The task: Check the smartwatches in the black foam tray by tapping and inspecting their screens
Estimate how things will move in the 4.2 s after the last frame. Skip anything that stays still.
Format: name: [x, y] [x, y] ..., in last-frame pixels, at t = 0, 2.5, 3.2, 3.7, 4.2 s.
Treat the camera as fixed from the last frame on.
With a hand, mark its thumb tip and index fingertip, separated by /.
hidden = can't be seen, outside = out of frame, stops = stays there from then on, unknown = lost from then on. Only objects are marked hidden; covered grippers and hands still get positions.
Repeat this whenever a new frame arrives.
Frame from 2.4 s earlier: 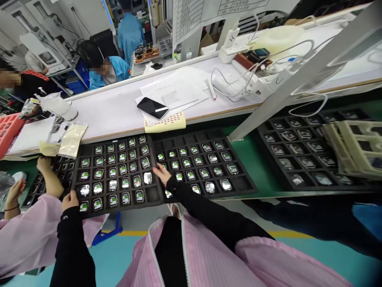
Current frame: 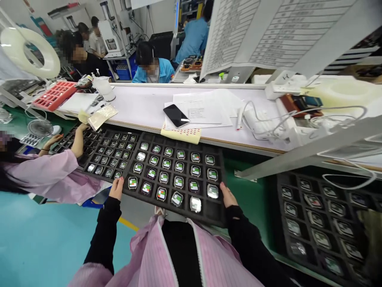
black foam tray of smartwatches: [174, 175] [119, 148] stops

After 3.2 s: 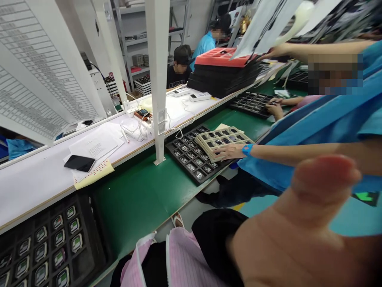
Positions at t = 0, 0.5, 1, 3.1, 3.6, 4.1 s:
black foam tray of smartwatches: [193, 152] [193, 152] [193, 152] [206, 162] [202, 174] [175, 198]

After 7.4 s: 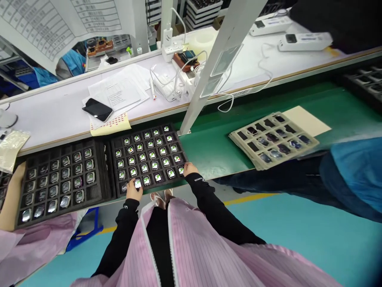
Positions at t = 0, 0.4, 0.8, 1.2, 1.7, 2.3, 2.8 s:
smartwatch: [138, 183] [138, 183] [135, 182] [146, 170] [157, 157] [164, 157] [163, 158]
smartwatch: [181, 170] [180, 170] [181, 170] [181, 163] [177, 156] [183, 154] [182, 155]
left hand: [141, 188]/[135, 179] [141, 187]/[138, 177] [141, 184]/[135, 178] [155, 174]/[146, 164] [171, 161]/[160, 150] [176, 161]/[170, 150] [167, 158]/[166, 150]
right hand: [185, 166]/[185, 166] [184, 165]/[184, 167] [182, 166]/[181, 168] [182, 157]/[181, 160] [180, 159]/[176, 151] [189, 155]/[181, 147] [185, 150]/[177, 147]

